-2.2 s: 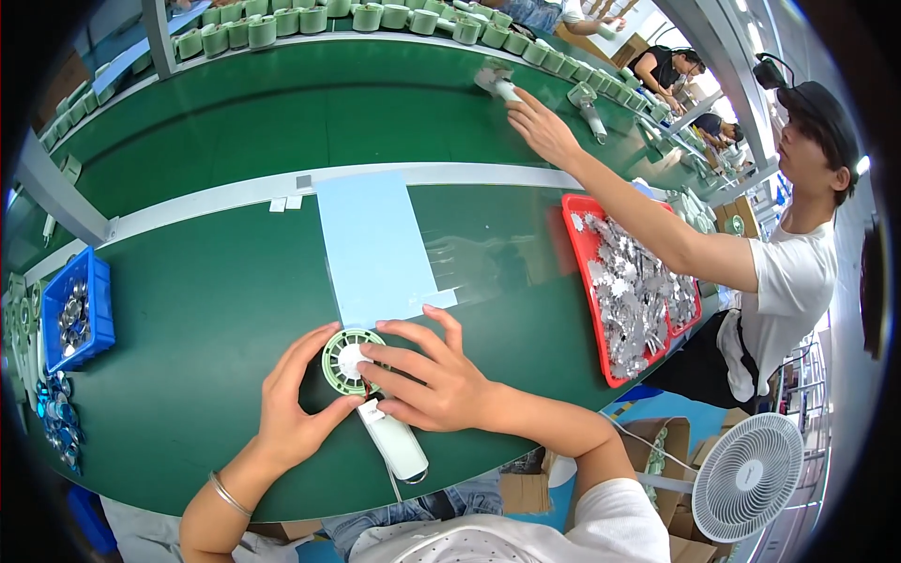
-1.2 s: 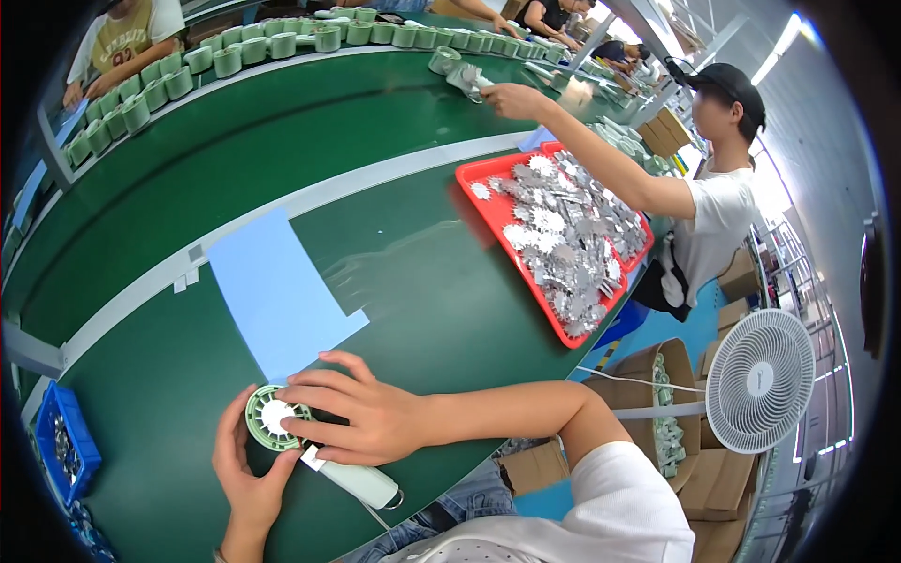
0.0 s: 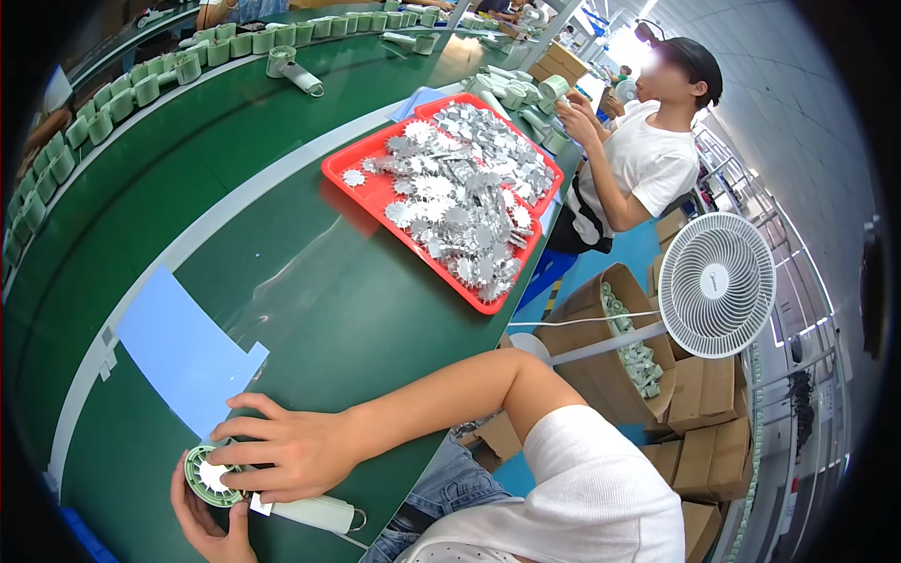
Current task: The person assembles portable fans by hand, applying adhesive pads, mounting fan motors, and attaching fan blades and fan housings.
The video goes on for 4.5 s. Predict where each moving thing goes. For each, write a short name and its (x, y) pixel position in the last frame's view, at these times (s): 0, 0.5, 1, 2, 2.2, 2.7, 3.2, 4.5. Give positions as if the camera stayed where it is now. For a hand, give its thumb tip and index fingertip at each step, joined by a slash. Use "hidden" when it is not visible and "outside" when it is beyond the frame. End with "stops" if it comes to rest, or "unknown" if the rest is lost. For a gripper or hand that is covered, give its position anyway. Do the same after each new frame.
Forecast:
mint handheld fan with dangling wired module: (293, 70) (293, 70) (293, 70) (223, 63) (230, 51) (255, 29) (252, 114) (277, 126)
left hand: (234, 502)/(176, 462) (250, 503)/(186, 463) (266, 502)/(201, 466) (266, 493)/(201, 456) (261, 489)/(198, 452) (253, 485)/(194, 447) stops
right hand: (270, 504)/(233, 482) (275, 495)/(237, 484) (249, 132)/(261, 85) (257, 66)/(225, 87) (269, 67)/(206, 97) (267, 109)/(244, 84) (274, 187)/(285, 107) (287, 200)/(307, 125)

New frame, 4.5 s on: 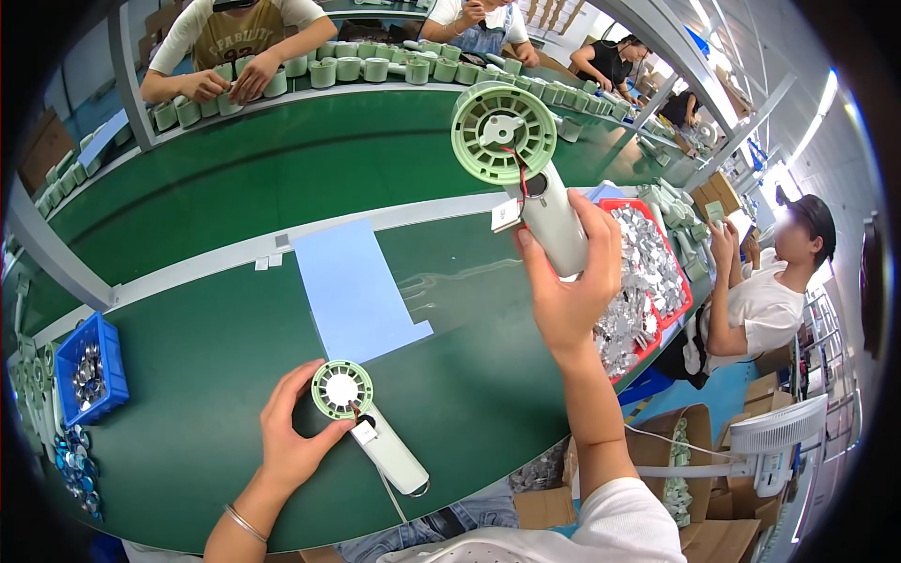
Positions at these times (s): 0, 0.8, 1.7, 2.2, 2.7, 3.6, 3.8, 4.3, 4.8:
mint handheld fan with dangling wired module: (531, 176) (450, 131) (447, 131) (468, 126) (473, 138) (622, 137) stops
left hand: (350, 423)/(319, 366) (337, 431)/(303, 372) (363, 431)/(330, 360) (363, 428)/(328, 355) (361, 420)/(331, 351) (362, 429)/(332, 368) (364, 433)/(336, 368) (282, 511)/(175, 373) outside/(266, 408)
right hand: (529, 234)/(573, 194) (442, 165)/(468, 146) (452, 142)/(464, 121) (471, 132)/(492, 122) (481, 139)/(501, 135) (410, 116)/(411, 106) (435, 292)/(429, 278) (407, 447)/(399, 399) outside/(414, 462)

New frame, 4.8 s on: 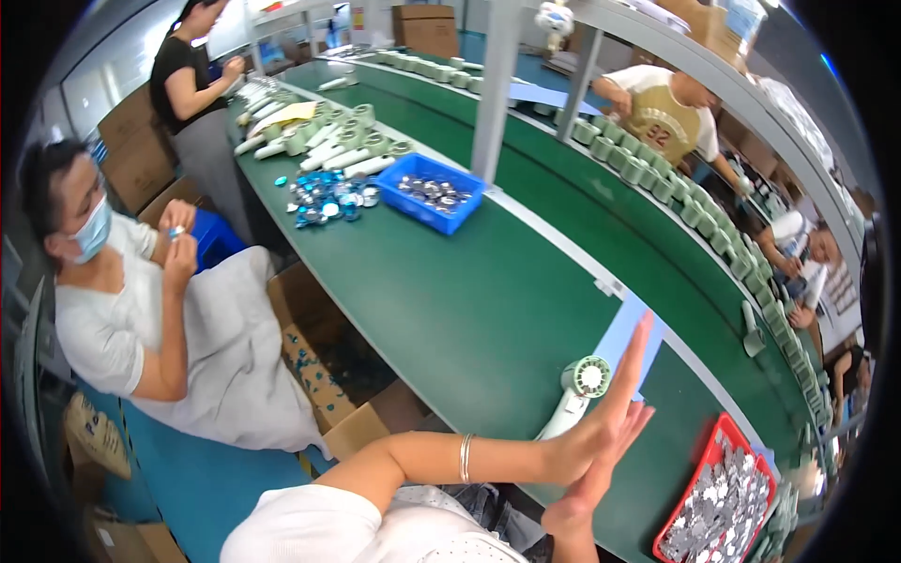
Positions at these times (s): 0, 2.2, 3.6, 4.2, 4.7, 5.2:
mint handheld fan with black button: (752, 331) (752, 331) (752, 331) (752, 331) (752, 331) (690, 257)
left hand: (609, 437)/(640, 319) (623, 363)/(617, 307) (597, 366)/(597, 308) (599, 369)/(595, 303) (557, 264)/(559, 249) (573, 293)/(580, 286)

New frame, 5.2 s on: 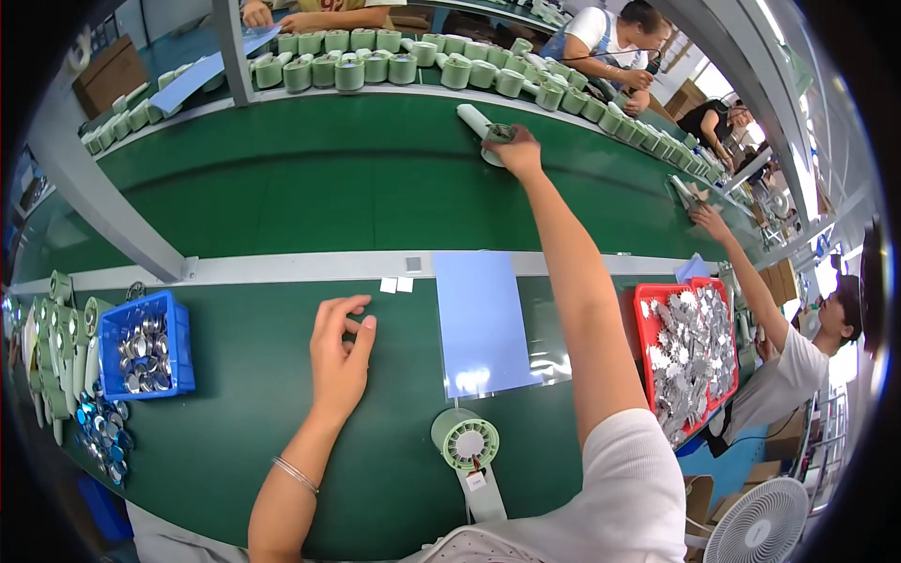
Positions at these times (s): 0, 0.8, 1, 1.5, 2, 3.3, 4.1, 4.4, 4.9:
mint handheld fan with black button: (487, 134) (816, 196) (772, 294) (614, 379) (635, 365) (494, 398) (560, 359) (546, 349) (507, 360)
left hand: (368, 321)/(368, 300) (356, 308)/(361, 297) (359, 314)/(365, 303) (361, 313)/(364, 301) (359, 319)/(363, 308) (400, 430)/(389, 355) (445, 387)/(487, 420) (445, 388)/(499, 421) (434, 395)/(442, 334)

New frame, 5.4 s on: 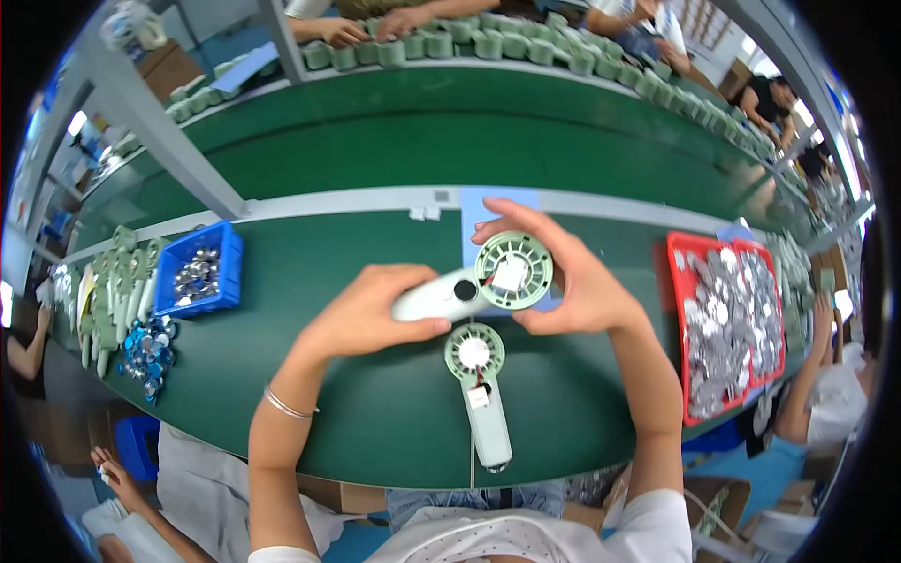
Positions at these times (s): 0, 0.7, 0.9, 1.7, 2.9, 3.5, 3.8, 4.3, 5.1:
mint handheld fan with black button: (470, 289) (325, 245) (326, 259) (351, 270) stops
left hand: (439, 330)/(437, 277) (327, 272)/(303, 270) (323, 270)/(302, 264) (382, 496)/(336, 343) (383, 352)/(354, 278) (470, 391)/(479, 325) stops
right hand: (519, 312)/(491, 196) (522, 325)/(527, 290) (513, 343)/(520, 316) outside/(384, 435) (670, 296)/(686, 257) (581, 306)/(582, 296) (576, 303)/(579, 296) (577, 300)/(582, 295) (580, 302)/(589, 294)

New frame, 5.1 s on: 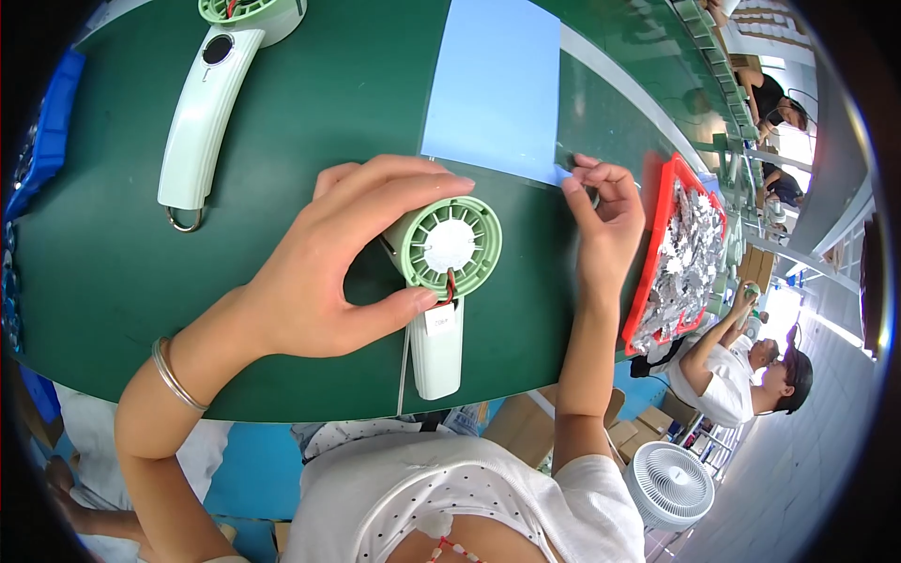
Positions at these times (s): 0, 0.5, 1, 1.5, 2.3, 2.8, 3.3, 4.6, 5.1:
small blue adhesive pad: (560, 176) (505, 263) (437, 255) (441, 250) (437, 249) (472, 251) stops
left hand: (410, 295)/(455, 192) (412, 296)/(459, 192) (421, 298)/(467, 186) (415, 297)/(460, 185) (408, 301)/(447, 187) (402, 292)/(420, 180) (418, 296)/(457, 181) (426, 291)/(469, 180) (427, 291)/(477, 184)
right hand: (566, 181)/(583, 176) (531, 263)/(580, 242) (472, 270)/(548, 256) (478, 257)/(545, 259) (476, 263)/(501, 238) (650, 259)/(661, 252) (624, 117)/(627, 93) (486, 262)/(489, 221) (482, 262)/(486, 226)

